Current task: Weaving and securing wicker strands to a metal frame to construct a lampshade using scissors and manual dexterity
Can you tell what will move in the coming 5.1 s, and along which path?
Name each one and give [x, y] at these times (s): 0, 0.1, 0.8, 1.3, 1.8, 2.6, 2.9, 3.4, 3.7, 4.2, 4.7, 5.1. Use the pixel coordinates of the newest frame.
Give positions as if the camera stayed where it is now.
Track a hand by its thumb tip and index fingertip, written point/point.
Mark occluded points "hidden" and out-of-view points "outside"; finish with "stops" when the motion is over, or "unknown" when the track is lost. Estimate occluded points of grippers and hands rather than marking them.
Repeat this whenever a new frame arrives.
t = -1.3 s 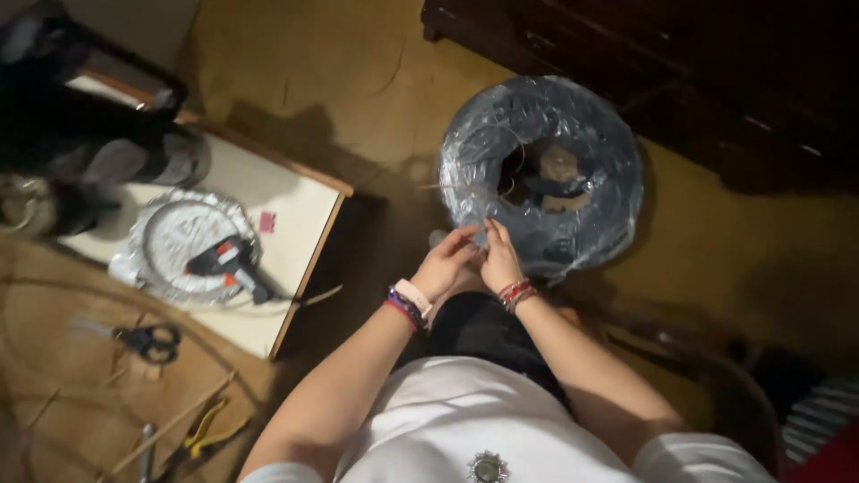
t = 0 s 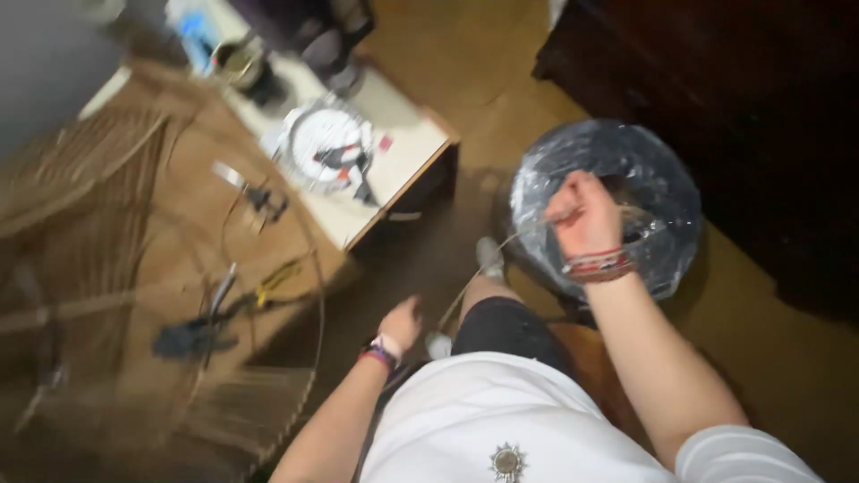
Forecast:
long tan wicker strand: [517, 235] [490, 286] [348, 434] outside outside outside [236, 477] outside [224, 467] [210, 454] [232, 461] outside
left hand: [419, 326]/[421, 308] [448, 328]/[444, 293] [339, 463]/[349, 446] outside outside outside outside outside outside outside outside outside
right hand: [576, 184]/[570, 191] [501, 244]/[497, 248] [341, 386]/[333, 417] [244, 479]/outside [247, 440]/[278, 452] [247, 461]/[238, 465] [275, 412]/[265, 433] [235, 469]/[238, 475] [298, 388]/[295, 400] [288, 401]/[279, 421] [307, 339]/[309, 350] [241, 411]/[246, 425]

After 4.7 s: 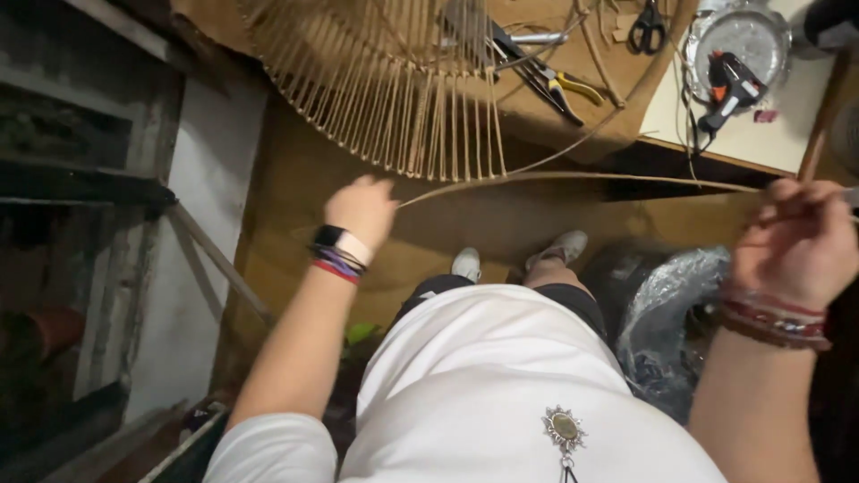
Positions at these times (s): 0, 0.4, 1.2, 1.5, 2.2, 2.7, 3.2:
long tan wicker strand: [577, 174] [556, 175] [570, 215] [605, 179] [663, 72] [663, 84] [726, 254]
black-handled scissors: [648, 20] [648, 20] [648, 20] [648, 20] outside [704, 17] outside
left hand: [401, 202]/[392, 194] [402, 200]/[390, 201] [542, 218]/[550, 162] [516, 201]/[516, 170] [617, 92]/[627, 103] [623, 96]/[634, 109] [657, 219]/[652, 235]
right hand: [819, 187]/[797, 193] [756, 171]/[733, 181] [619, 197]/[598, 199] [717, 161]/[693, 166] [643, 36]/[660, 23] [684, 53]/[691, 37] [838, 253]/[834, 258]

